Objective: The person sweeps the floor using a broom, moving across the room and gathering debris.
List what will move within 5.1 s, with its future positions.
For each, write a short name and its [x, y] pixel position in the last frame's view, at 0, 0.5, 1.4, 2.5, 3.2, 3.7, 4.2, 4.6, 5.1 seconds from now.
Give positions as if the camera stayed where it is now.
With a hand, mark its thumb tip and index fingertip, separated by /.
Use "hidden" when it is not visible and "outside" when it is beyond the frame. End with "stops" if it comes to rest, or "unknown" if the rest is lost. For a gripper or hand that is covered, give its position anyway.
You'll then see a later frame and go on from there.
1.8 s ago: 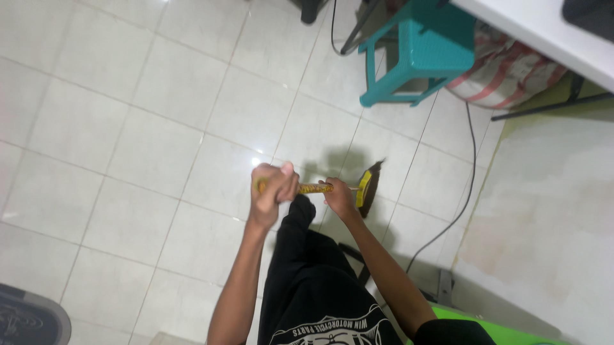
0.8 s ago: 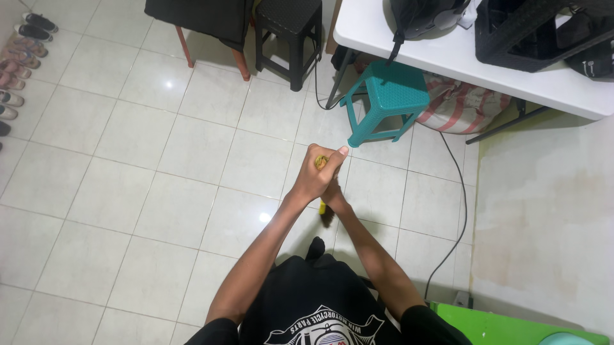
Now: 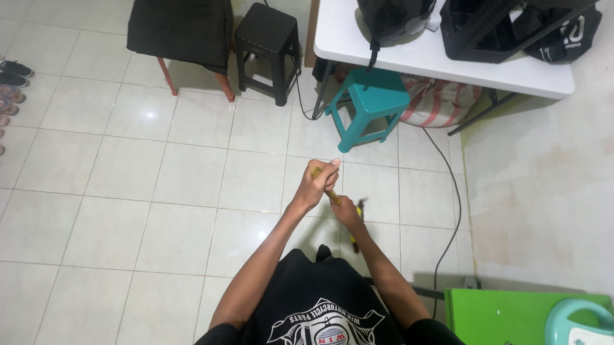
yellow broom with dark bristles: [333, 196] [291, 196] [300, 215] [271, 228] [238, 228] [259, 226] [250, 214] [327, 220] [314, 218]
left hand: [335, 160]/[317, 183] [309, 158]/[288, 185] [291, 187]/[272, 208] [245, 193]/[235, 218] [198, 200]/[184, 230] [237, 193]/[225, 221] [238, 191]/[225, 226] [316, 195]/[301, 218] [334, 187]/[316, 218]
right hand: [330, 203]/[333, 205] [284, 189]/[287, 182] [302, 214]/[302, 213] [276, 225]/[277, 225] [250, 226]/[248, 221] [263, 222]/[262, 220] [259, 219]/[258, 214] [327, 219]/[325, 219] [299, 215]/[296, 211]

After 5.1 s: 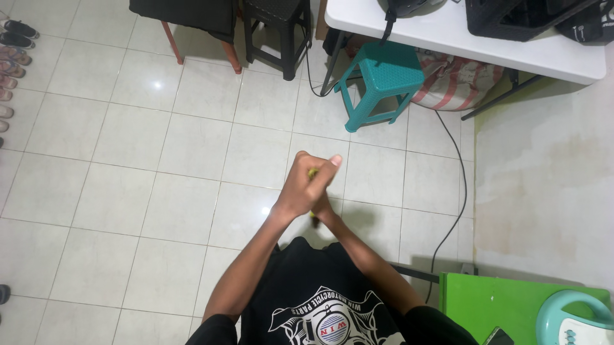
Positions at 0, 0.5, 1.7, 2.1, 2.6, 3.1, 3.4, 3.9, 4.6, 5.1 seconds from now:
yellow broom with dark bristles: [314, 190] [274, 188] [260, 195] [257, 201] [292, 215] [290, 212] [283, 215] [254, 184] [248, 178] [168, 121]
left hand: [334, 157]/[314, 188] [290, 171]/[272, 208] [268, 181]/[247, 212] [222, 168]/[218, 202] [280, 179]/[266, 203] [291, 196]/[270, 211] [293, 195]/[269, 210] [238, 185]/[220, 211] [213, 143]/[199, 169] [124, 69]/[118, 109]
right hand: [300, 187]/[297, 183] [279, 189]/[280, 185] [254, 189]/[250, 188] [263, 203]/[265, 194] [295, 201]/[296, 195] [295, 201]/[296, 195] [278, 204]/[281, 192] [254, 189]/[252, 189] [262, 178]/[257, 176] [193, 141]/[191, 135]

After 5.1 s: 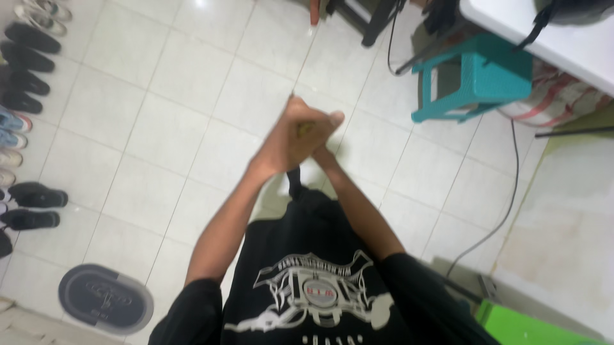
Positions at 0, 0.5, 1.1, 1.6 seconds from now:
yellow broom with dark bristles: [304, 131] [324, 124] [284, 90] [227, 71]
left hand: [340, 119]/[311, 151] [300, 86]/[282, 115] [269, 64]/[256, 92] [163, 20]/[164, 69]
right hand: [296, 135]/[295, 127] [335, 131]/[332, 125] [290, 93]/[289, 94] [241, 90]/[244, 96]

